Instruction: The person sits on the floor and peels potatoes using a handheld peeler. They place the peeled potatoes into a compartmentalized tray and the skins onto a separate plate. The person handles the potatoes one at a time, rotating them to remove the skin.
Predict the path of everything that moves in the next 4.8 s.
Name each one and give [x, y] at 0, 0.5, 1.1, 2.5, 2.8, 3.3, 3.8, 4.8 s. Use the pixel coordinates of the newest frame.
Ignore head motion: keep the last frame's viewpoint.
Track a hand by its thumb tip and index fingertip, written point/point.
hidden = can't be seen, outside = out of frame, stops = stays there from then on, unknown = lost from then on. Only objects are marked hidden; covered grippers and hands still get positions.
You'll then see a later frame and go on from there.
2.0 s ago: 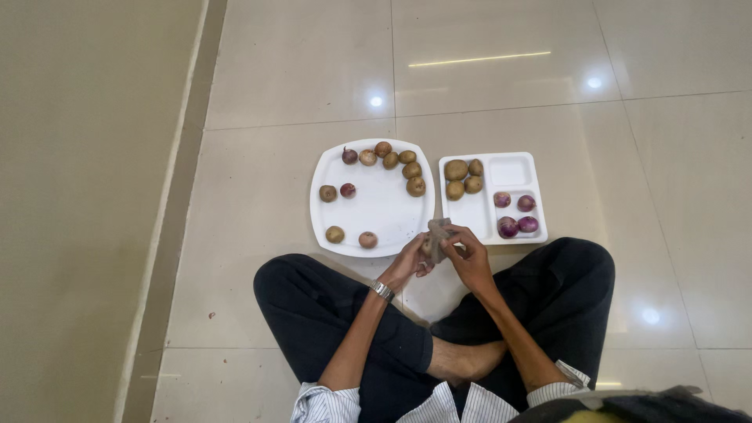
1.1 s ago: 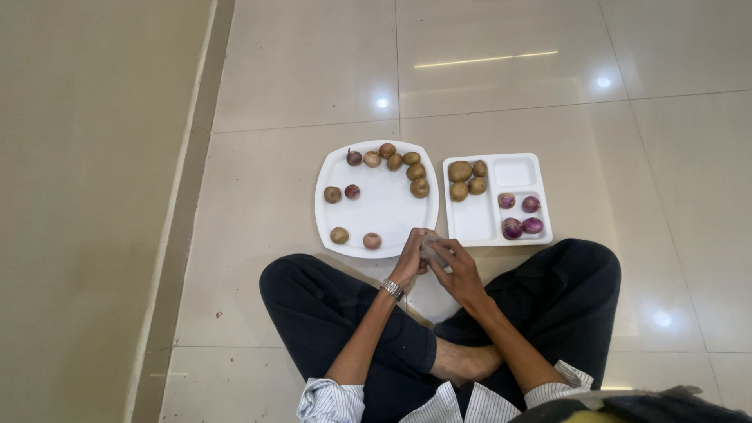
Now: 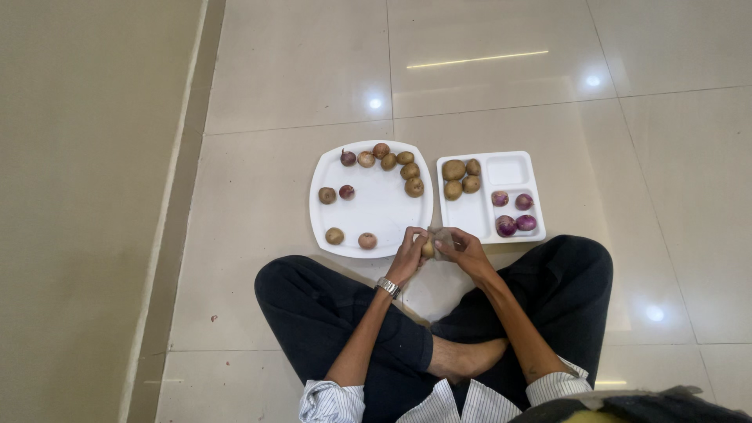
brown potato: [428, 249] [429, 245] [431, 239] [427, 240] [429, 239] [425, 247] [421, 251] [414, 258]
gray scrubbing cloth: [442, 241] [438, 243] [440, 243] [439, 240] [441, 247] [444, 247] [421, 255] [427, 260]
right hand: [437, 245]/[437, 235] [436, 248]/[435, 238] [440, 251]/[441, 231] [436, 251]/[435, 226] [437, 242]/[434, 228] [435, 242]/[437, 241] [419, 264]/[418, 243] [419, 261]/[428, 258]

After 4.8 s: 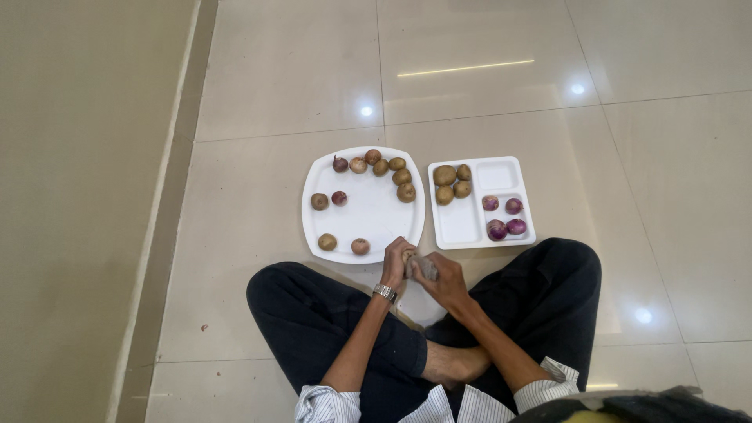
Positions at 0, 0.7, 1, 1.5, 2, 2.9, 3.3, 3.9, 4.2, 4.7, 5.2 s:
brown potato: [409, 263] [411, 258] [404, 255] [404, 251] [413, 253] [425, 248] [417, 246] [410, 245] [409, 247] [411, 245] [411, 252]
gray scrubbing cloth: [422, 266] [426, 260] [424, 258] [419, 261] [432, 253] [445, 245] [430, 251] [431, 252] [426, 255] [430, 252] [422, 256]
left hand: [411, 244]/[408, 251] [409, 244]/[407, 252] [402, 240]/[408, 244] [402, 239]/[416, 241] [412, 236]/[414, 242] [424, 232]/[429, 245] [412, 233]/[415, 249] [406, 232]/[413, 251] [407, 235]/[414, 248] [408, 230]/[414, 245] [415, 233]/[415, 240]
right hand: [413, 267]/[423, 264] [417, 260]/[423, 257] [416, 256]/[427, 260] [412, 262]/[419, 251] [423, 249]/[430, 250] [437, 237]/[441, 242] [426, 249]/[434, 243] [423, 248]/[429, 243] [420, 254]/[427, 246] [423, 247]/[428, 246] [417, 256]/[422, 253]

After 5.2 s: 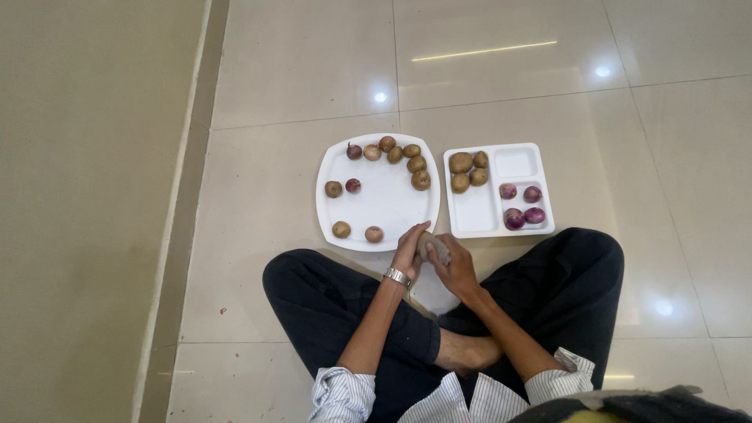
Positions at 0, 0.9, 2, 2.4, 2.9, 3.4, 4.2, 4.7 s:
gray scrubbing cloth: [434, 247] [440, 243] [438, 244] [434, 250] [441, 250] [443, 251] [433, 259] [425, 265]
left hand: [426, 223]/[426, 230] [417, 224]/[425, 233] [406, 212]/[419, 224] [403, 208]/[415, 237] [412, 210]/[430, 236] [409, 211]/[420, 229] [395, 214]/[407, 233] [399, 220]/[407, 239]
right hand: [429, 246]/[434, 244] [433, 240]/[442, 234] [432, 240]/[436, 237] [428, 254]/[431, 237] [432, 252]/[436, 236] [433, 248]/[438, 236] [429, 264]/[431, 244] [420, 272]/[419, 251]

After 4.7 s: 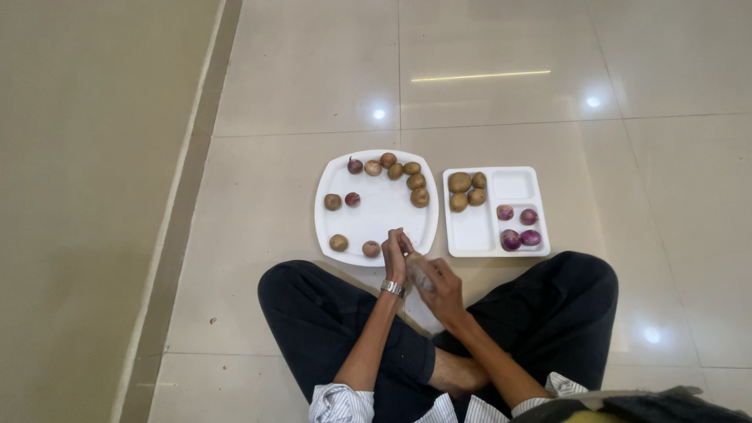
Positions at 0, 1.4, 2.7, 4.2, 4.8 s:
brown potato: [412, 260] [425, 255] hidden [428, 253] [423, 252]
gray scrubbing cloth: [422, 274] [442, 256] [434, 259] [444, 255] [442, 264]
left hand: [397, 228]/[405, 248] [422, 244]/[420, 250] [414, 240]/[419, 249] [431, 238]/[430, 245] [422, 238]/[423, 243]
right hand: [417, 281]/[417, 259] [435, 254]/[436, 248] [436, 264]/[437, 248] [436, 254]/[444, 247] [434, 261]/[439, 251]

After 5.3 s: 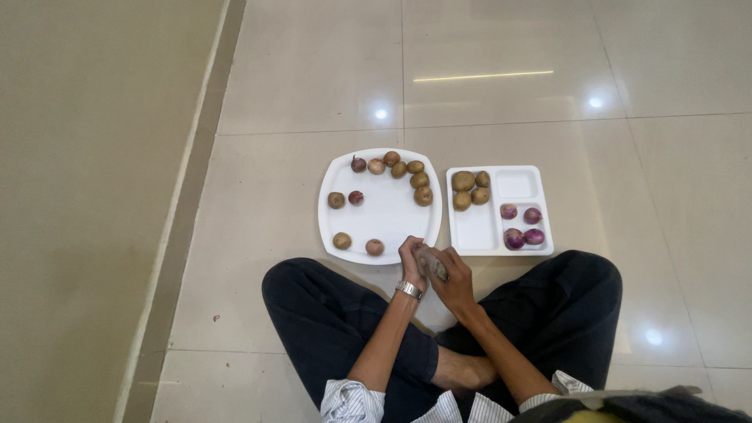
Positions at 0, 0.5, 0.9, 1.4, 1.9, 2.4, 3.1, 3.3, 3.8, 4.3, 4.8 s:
brown potato: [419, 250] [420, 252] [420, 253] [420, 255] [423, 250] [427, 249] [438, 244] [437, 241] [431, 254] [425, 252] [423, 250]
gray scrubbing cloth: [431, 263] [435, 258] [442, 257] [437, 270] [442, 259] [434, 268] [450, 251] [447, 255] [454, 251] [435, 267] [457, 248]
left hand: [419, 237]/[419, 247] [421, 239]/[427, 245] [426, 243]/[427, 249] [419, 240]/[420, 250] [419, 235]/[422, 246] [422, 235]/[431, 246] [435, 231]/[435, 242] [431, 232]/[436, 241] [432, 236]/[435, 248] [420, 241]/[430, 245] [415, 235]/[429, 244]
right hand: [426, 265]/[430, 249] [429, 255]/[436, 244] [436, 254]/[441, 247] [429, 269]/[433, 255] [433, 256]/[439, 250] [428, 273]/[431, 255] [447, 254]/[453, 239] [443, 257]/[450, 244] [446, 246]/[451, 239] [431, 270]/[434, 252] [446, 243]/[456, 234]

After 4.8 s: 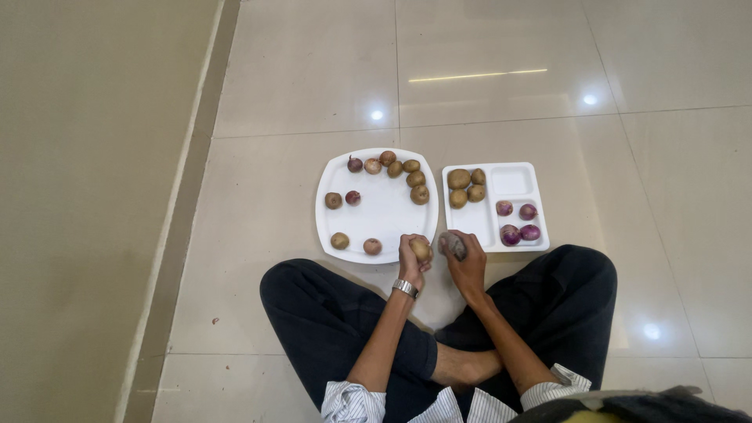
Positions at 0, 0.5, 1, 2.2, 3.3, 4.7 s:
gray scrubbing cloth: [452, 244] hidden hidden [441, 247] [427, 260] [433, 256]
left hand: [411, 233]/[426, 242] [463, 245]/[464, 233] [477, 261]/[482, 246] [416, 225]/[422, 234] [413, 233]/[414, 250] [423, 240]/[426, 252]
right hand: [442, 240]/[452, 230] [454, 245]/[448, 246] [462, 241]/[454, 233] [437, 256]/[441, 243] [426, 272]/[426, 256] [429, 260]/[426, 241]

